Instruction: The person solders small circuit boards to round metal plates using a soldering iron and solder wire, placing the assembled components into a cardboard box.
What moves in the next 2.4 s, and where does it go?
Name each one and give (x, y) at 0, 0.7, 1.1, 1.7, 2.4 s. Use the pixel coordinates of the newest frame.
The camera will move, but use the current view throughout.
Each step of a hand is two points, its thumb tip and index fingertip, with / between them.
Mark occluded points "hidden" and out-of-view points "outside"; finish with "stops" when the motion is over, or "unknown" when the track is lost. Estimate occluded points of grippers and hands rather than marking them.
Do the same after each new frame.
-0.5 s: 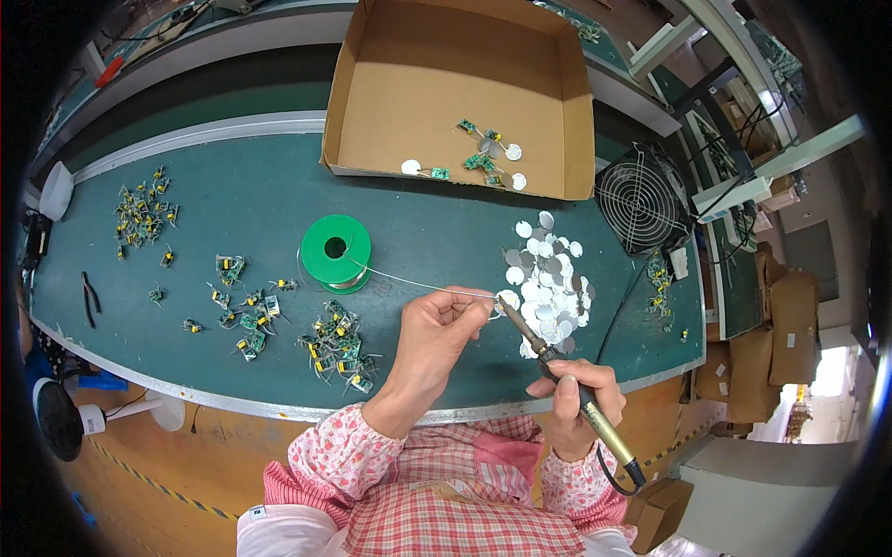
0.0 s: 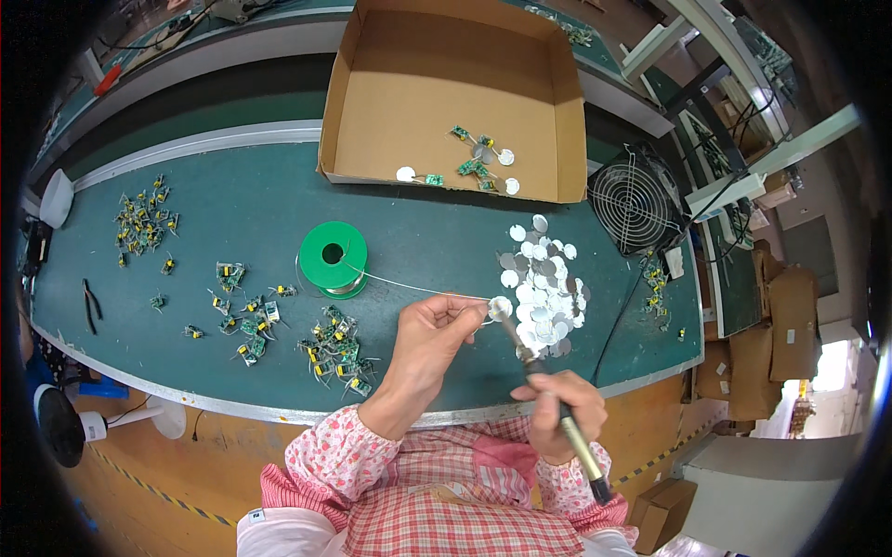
soldering iron: (552, 397) (561, 351) (563, 370) (557, 363) (593, 364)
small green circuit board: hidden (479, 349) (480, 360) (478, 356) (456, 319)
round white metal plate: (499, 308) (524, 345) (526, 361) (520, 357) (490, 305)
left hand: (482, 308)/(485, 305) (504, 354)/(501, 352) (504, 370)/(498, 365) (500, 366)/(492, 364) (485, 324)/(482, 321)
right hand: (535, 384)/(542, 369) (533, 347)/(552, 329) (534, 363)/(548, 346) (527, 358)/(541, 345) (578, 354)/(583, 343)

